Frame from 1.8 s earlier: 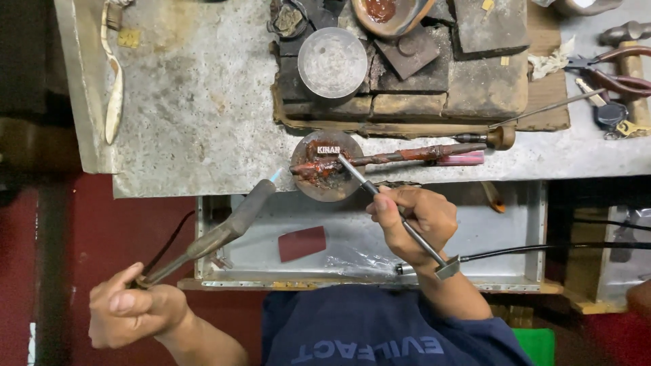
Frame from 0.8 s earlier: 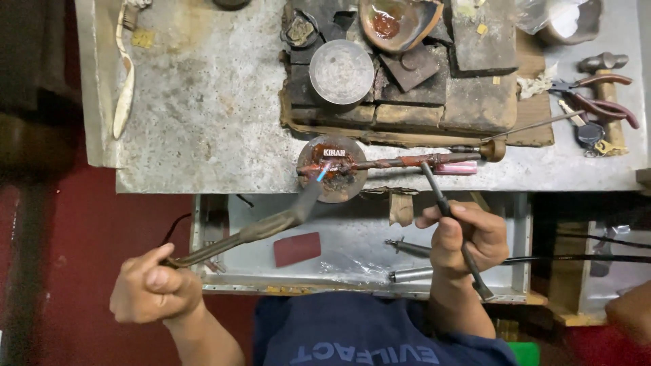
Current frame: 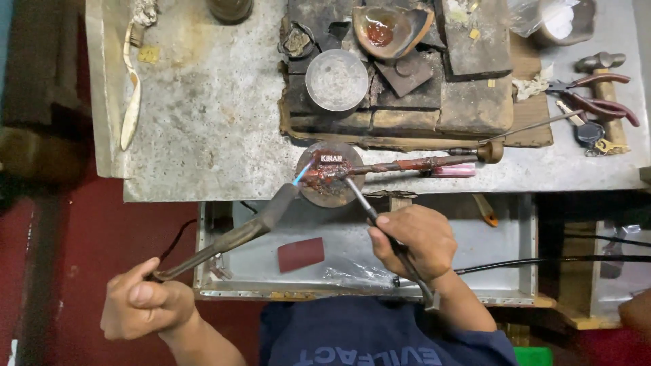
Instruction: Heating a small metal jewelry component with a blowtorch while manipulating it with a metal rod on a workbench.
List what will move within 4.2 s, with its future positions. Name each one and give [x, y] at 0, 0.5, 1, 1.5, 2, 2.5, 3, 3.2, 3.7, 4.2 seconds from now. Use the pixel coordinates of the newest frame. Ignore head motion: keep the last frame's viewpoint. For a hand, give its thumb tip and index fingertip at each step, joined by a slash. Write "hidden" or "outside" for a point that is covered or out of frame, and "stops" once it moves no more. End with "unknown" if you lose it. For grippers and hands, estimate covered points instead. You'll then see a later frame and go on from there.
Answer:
gas blowtorch: [232, 240] [223, 242] [220, 243] [225, 240] [226, 243] [216, 242] [217, 241] [215, 242] [264, 220] [251, 225]
metal rod with flat head: [392, 242] [374, 229] [385, 225] [401, 212] [397, 218] [394, 216] [415, 229] [472, 178] [468, 204] [468, 210]
left hand: [128, 292]/[152, 264] [121, 298]/[148, 268] [122, 297]/[144, 270] [127, 293]/[149, 266] [125, 297]/[147, 269] [115, 302]/[143, 271] [113, 303]/[142, 271] [111, 304]/[140, 272] [165, 269]/[182, 245] [145, 276]/[167, 254]
right hand: [376, 227]/[381, 222] [352, 211]/[365, 212] [368, 207]/[377, 208] [388, 190]/[385, 203] [369, 211]/[381, 198] [369, 210]/[379, 197] [397, 218]/[409, 207] [447, 174]/[448, 156] [447, 189]/[452, 178] [447, 192]/[451, 183]

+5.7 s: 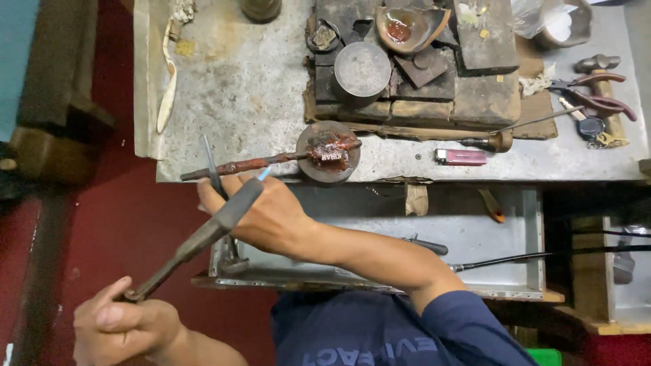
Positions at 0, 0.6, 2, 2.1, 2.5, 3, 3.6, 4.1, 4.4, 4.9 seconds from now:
gas blowtorch: [201, 239] [252, 178] [272, 235] [260, 237] [268, 236] [256, 238] [263, 233] [266, 223] [249, 203] [242, 151]
metal rod with flat head: [220, 198] [420, 246] [467, 203] [468, 204] [464, 209] [469, 211] [464, 212] [494, 236] [516, 230] [504, 231]
left hand: [93, 314]/[123, 282] [152, 227]/[165, 226] [172, 272]/[181, 251] [163, 276]/[173, 256] [173, 270]/[182, 250] [165, 274]/[174, 252] [169, 275]/[178, 252] [169, 270]/[180, 250] [152, 251]/[170, 239] [142, 196]/[149, 229]
right hand: [222, 196]/[206, 186] [405, 237]/[412, 217] [473, 213]/[471, 189] [474, 210]/[471, 193] [467, 208]/[468, 191] [472, 206]/[475, 191] [467, 208]/[468, 190] [487, 226]/[490, 206] [500, 225]/[496, 206] [485, 224]/[480, 203]

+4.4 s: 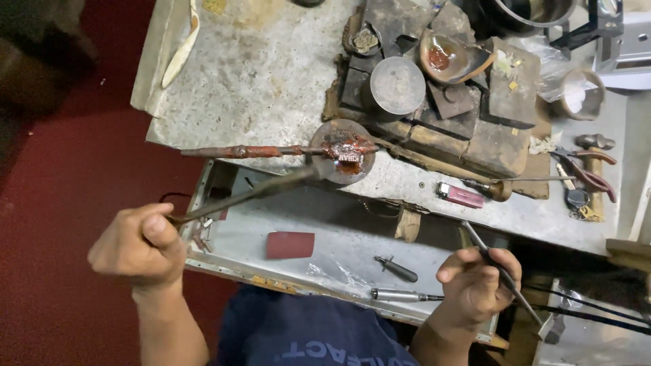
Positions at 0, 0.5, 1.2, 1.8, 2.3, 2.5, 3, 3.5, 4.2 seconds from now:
gas blowtorch: [259, 190] [263, 134] [268, 202] [272, 203] [257, 207] [221, 196] [249, 213] [264, 209] [242, 207]
metal rod with flat head: [507, 279] [496, 277] [456, 270] [424, 261] [415, 251] [398, 213] [394, 180] [384, 232] [369, 215]
red wax-coated stick with name jewelry piece: [280, 151] [280, 151] [280, 151] [280, 151] [280, 151] [280, 151] [294, 152] stops
round metal block: [342, 151] [342, 151] [342, 151] [342, 151] [342, 151] [342, 151] [352, 142] stops
left hand: [148, 219]/[165, 208] [150, 155]/[144, 192] [164, 228]/[179, 215] [171, 229]/[188, 212] [155, 232]/[176, 212] [127, 231]/[149, 212] [154, 231]/[169, 213] [170, 220]/[183, 203] [148, 223]/[165, 206]
right hand: [492, 270]/[492, 251] [479, 266]/[480, 244] [449, 263]/[456, 247] [408, 252]/[421, 239] [399, 241]/[410, 231] [361, 203]/[388, 202] [352, 183]/[389, 174] [375, 223]/[386, 212] [358, 209]/[367, 202]

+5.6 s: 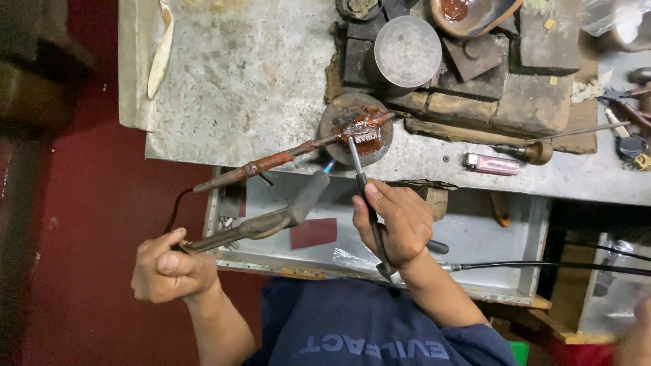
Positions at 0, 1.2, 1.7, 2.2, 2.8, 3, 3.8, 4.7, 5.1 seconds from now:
gas blowtorch: [258, 227] [283, 210] [280, 217] [280, 233] [292, 220] [290, 207] [373, 253] [393, 267] [239, 245]
metal rod with flat head: [368, 205] [380, 228] [366, 206] [371, 201] [404, 232] [413, 235] [505, 181] [503, 229] [518, 176]
pink lighter: [491, 165] [491, 165] [491, 165] [491, 165] [491, 165] [491, 165] [486, 167] [477, 212] [492, 164]
left hand: [156, 260]/[174, 235] [172, 251]/[191, 225] [170, 254]/[188, 228] [166, 272]/[186, 242] [184, 265]/[197, 237] [190, 254]/[202, 231] [293, 270]/[282, 248] [310, 276]/[309, 256] [140, 292]/[159, 252]
right hand: [357, 199]/[368, 191] [366, 213]/[381, 209] [357, 190]/[359, 191] [360, 196]/[370, 186] [393, 229]/[405, 220] [402, 230]/[414, 221] [499, 181]/[498, 151] [492, 208]/[469, 201] [482, 175]/[500, 156]

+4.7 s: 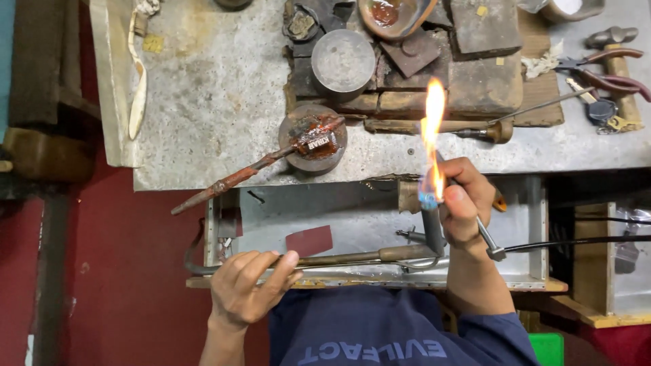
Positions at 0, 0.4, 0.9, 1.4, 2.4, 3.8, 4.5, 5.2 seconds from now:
gas blowtorch: [371, 256] [225, 253] [251, 239] [256, 238] [246, 246] [266, 246] [231, 254] [236, 246]
metal rod with flat head: [468, 203] [478, 151] [443, 203] [372, 217] [332, 195] [467, 185] [387, 121] [377, 121]
pink lighter: [446, 191] [454, 143] [468, 141] stops
left hand: [293, 275]/[289, 255] [132, 302]/[153, 268] [151, 288]/[171, 257] [157, 284]/[172, 255] [147, 296]/[171, 257] [167, 286]/[181, 256] [145, 299]/[160, 266] [149, 287]/[166, 258]
right hand: [451, 184]/[436, 182] [443, 155]/[459, 134] [430, 205]/[438, 169] [362, 210]/[368, 201] [321, 195]/[325, 183] [455, 201]/[457, 189] [380, 127]/[365, 121] [372, 125]/[355, 117]

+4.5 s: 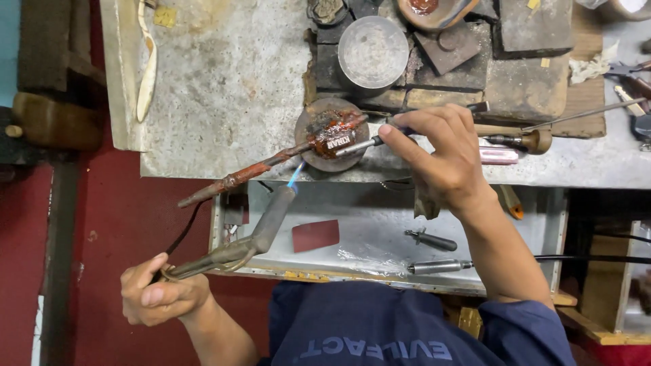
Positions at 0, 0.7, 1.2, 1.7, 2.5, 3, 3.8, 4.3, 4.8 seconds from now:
gas blowtorch: [232, 253] [238, 245] [238, 245] [191, 260] [202, 257] [231, 261] [238, 243] [231, 253] [229, 253]
metal rod with flat head: [409, 130] [397, 128] [397, 125] [396, 125] [401, 122] [417, 131] [415, 130] [412, 135] [408, 130]
left hand: [141, 298]/[159, 261] [146, 285]/[165, 252] [145, 286]/[164, 253] [109, 309]/[137, 267] [117, 304]/[144, 265] [134, 305]/[152, 267] [149, 287]/[168, 252] [137, 292]/[156, 258] [137, 293]/[157, 259]
right hand: [400, 136]/[385, 129] [391, 131]/[374, 122] [396, 129]/[371, 117] [403, 123]/[372, 115] [393, 124]/[386, 114] [403, 135]/[403, 128] [409, 137]/[394, 127] [404, 139]/[395, 131] [400, 132]/[390, 123]

